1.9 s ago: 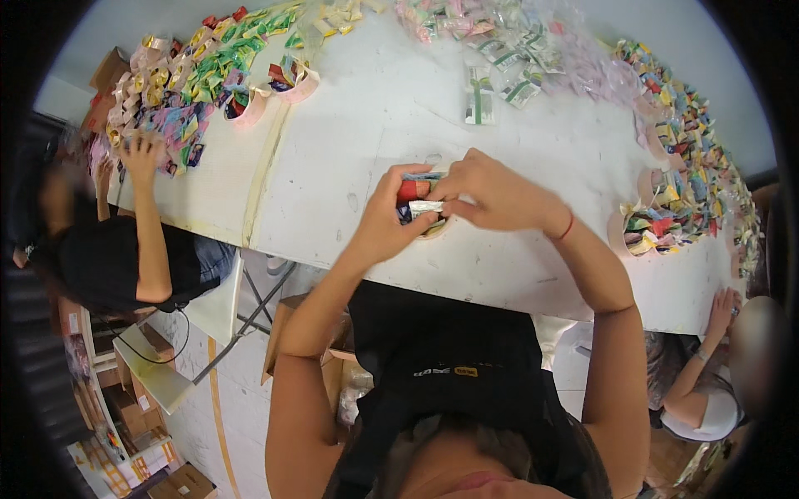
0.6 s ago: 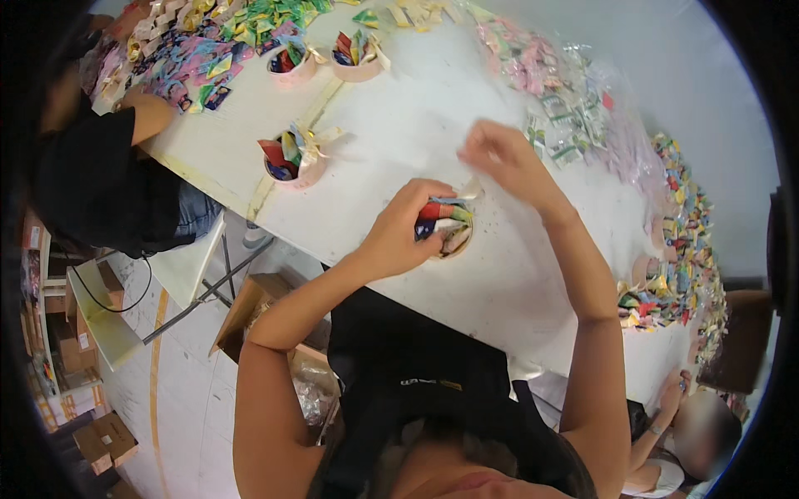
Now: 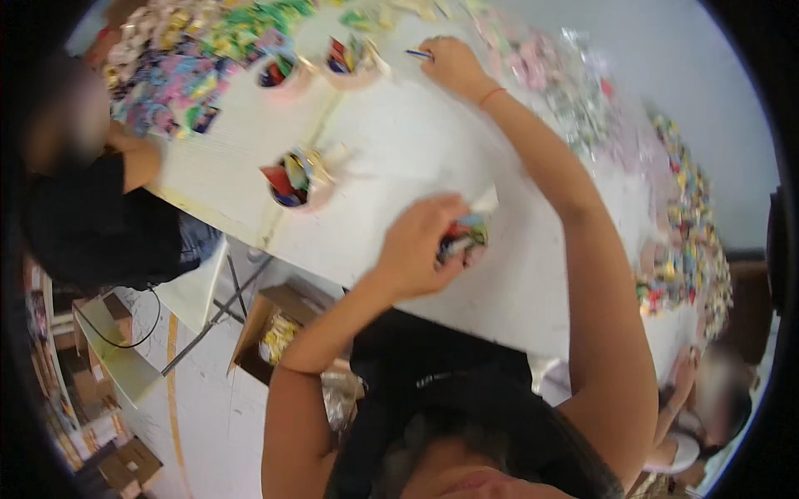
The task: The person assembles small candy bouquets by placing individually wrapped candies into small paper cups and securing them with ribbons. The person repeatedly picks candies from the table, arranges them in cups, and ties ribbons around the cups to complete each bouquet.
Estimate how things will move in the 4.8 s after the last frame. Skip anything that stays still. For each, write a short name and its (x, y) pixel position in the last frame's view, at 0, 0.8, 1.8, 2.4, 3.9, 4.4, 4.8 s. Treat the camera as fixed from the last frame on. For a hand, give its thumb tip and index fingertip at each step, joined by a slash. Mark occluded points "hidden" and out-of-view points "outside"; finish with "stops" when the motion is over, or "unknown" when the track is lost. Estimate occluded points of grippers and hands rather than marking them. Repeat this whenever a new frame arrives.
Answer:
pink paper candy cup with ribbon: (461, 240) (453, 236) (515, 285) (517, 283) (657, 287) stops
yellow wrapped candy bar: (421, 54) (468, 247) (515, 283) (520, 266) hidden hidden hidden
lilac wrapped candy: hidden hidden (615, 221) (536, 300) (644, 293) hidden hidden
left hand: (457, 250)/(462, 206) (452, 251)/(444, 191) (503, 309)/(511, 246) (509, 308)/(517, 242) (645, 300)/(657, 250) (430, 263)/(436, 237) (259, 308)/(247, 297)
right hand: (428, 64)/(423, 53) (467, 257)/(470, 241) (609, 223)/(612, 209) (535, 299)/(535, 295) (647, 308)/(681, 312) (624, 182)/(635, 166) (603, 103)/(608, 91)

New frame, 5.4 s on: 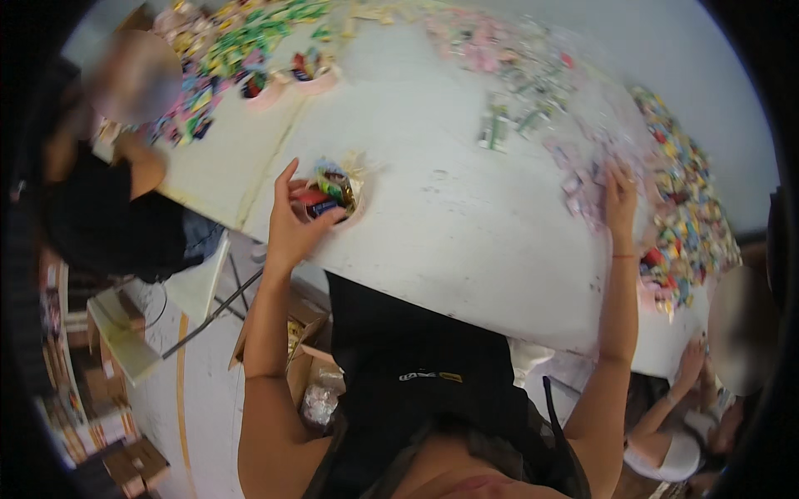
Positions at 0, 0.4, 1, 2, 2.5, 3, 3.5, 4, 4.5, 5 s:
pink paper candy cup with ribbon: (331, 198) (392, 216) (413, 217) (417, 220) (408, 216) (417, 222) (419, 220) (400, 213) (429, 221) (421, 220)
lilac wrapped candy: hidden (597, 192) (425, 229) (425, 224) (417, 213) hidden hidden hidden hidden hidden
white and green candy packet: (494, 127) (494, 127) (494, 127) (492, 206) (415, 235) (424, 222) (414, 223) (394, 214) hidden hidden
pink wrapped candy: hidden hidden hidden hidden hidden (492, 62) (484, 170) (413, 228) (425, 223) (421, 221)
yellow wrapped candy bar: hidden hidden hidden hidden hidden hidden hidden hidden (359, 25) (403, 85)
left hand: (341, 213)/(297, 159) (392, 230)/(384, 172) (414, 216)/(405, 180) (421, 219)/(415, 182) (410, 213)/(401, 175) (423, 238)/(407, 184) (415, 227)/(409, 179) (409, 232)/(396, 173) (425, 225)/(410, 179) (421, 226)/(408, 176)
right hand: (608, 175)/(606, 163) (589, 195)/(606, 180) (442, 229)/(431, 220) (493, 210)/(491, 195) (432, 232)/(424, 223) (493, 77)/(488, 68) (478, 179)/(474, 166) (409, 224)/(425, 212) (365, 40)/(359, 29) (412, 101)/(409, 94)

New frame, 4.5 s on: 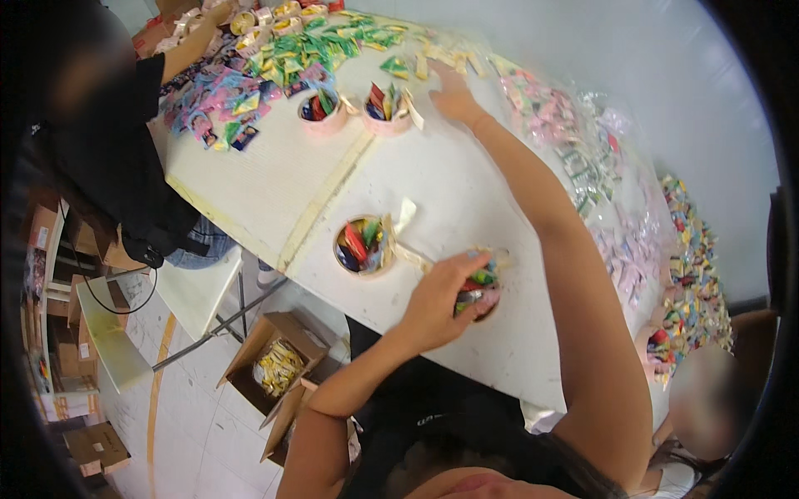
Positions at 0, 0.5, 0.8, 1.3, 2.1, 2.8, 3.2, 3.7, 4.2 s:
pink paper candy cup with ribbon: (476, 291) (467, 287) (458, 276) (466, 283) (503, 310) (644, 388) stops
pink paper candy cup with ribbon: (363, 246) (363, 246) (363, 246) (363, 246) (363, 246) (360, 244) (472, 314) (467, 310) (479, 309)
yellow wrapped candy bar: (426, 67) (467, 146) (519, 224) (539, 284) (514, 327) hidden hidden hidden hidden
lilac wrapped candy: hidden hidden hidden hidden hidden hidden (596, 333) (478, 326) (483, 318)
left hand: (485, 302)/(481, 257) (480, 301)/(479, 254) (470, 294)/(472, 244) (478, 298)/(481, 248) (508, 319)/(514, 263) (353, 244)/(332, 166) (476, 328)/(465, 242) (469, 309)/(475, 265) (484, 323)/(485, 276)
right hand: (429, 85)/(424, 71) (473, 164)/(470, 156) (532, 264)/(541, 245) (520, 295)/(519, 280) (501, 334)/(503, 309) (600, 326)/(616, 306) (589, 338)/(590, 330) (482, 327)/(487, 320) (559, 224)/(566, 205)

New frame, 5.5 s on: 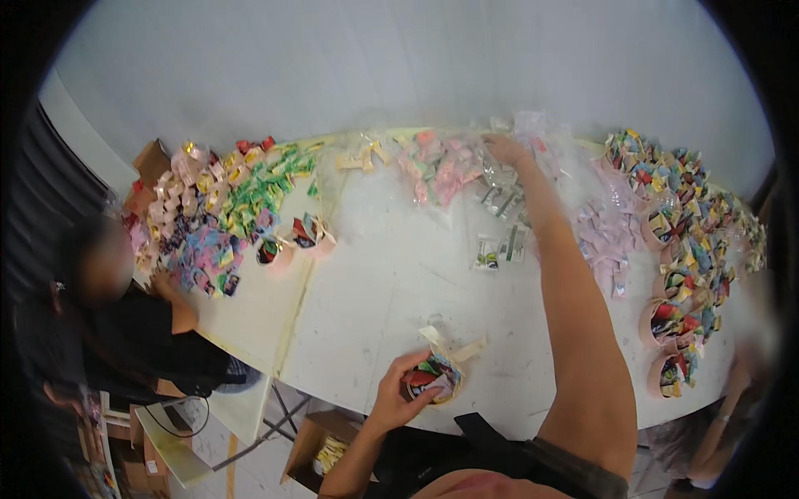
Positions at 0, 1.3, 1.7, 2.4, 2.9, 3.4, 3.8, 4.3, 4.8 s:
pink paper candy cup with ribbon: (431, 378) (426, 358) (426, 358) (421, 353) (412, 354) (415, 361) (413, 358) (416, 359) (408, 355)
lilac wrapped candy: (436, 385) (432, 355) (430, 349) (425, 338) hidden hidden hidden hidden hidden
bunch of white and green candy packets: (502, 187) (521, 218) stops
pink wrapped candy: hidden hidden hidden (441, 355) (425, 350) (428, 353) (430, 355) (432, 357) hidden
yellow wrapped candy bar: hidden hidden hidden hidden hidden hidden (368, 184) (425, 347) (420, 369)
left hand: (437, 386)/(426, 349) (443, 370)/(413, 328) (438, 356)/(416, 332) (428, 347)/(408, 327) (431, 359)/(405, 331) (440, 365)/(418, 344) (438, 366)/(414, 340) (424, 359)/(409, 335) (409, 349)/(394, 327)
right hand: (481, 143)/(482, 134) (445, 371)/(440, 366) (450, 231)/(446, 227) (445, 355)/(440, 352) (409, 276)/(398, 268) (350, 161)/(365, 138) (369, 189)/(372, 173) (426, 344)/(418, 327) (414, 383)/(410, 367)

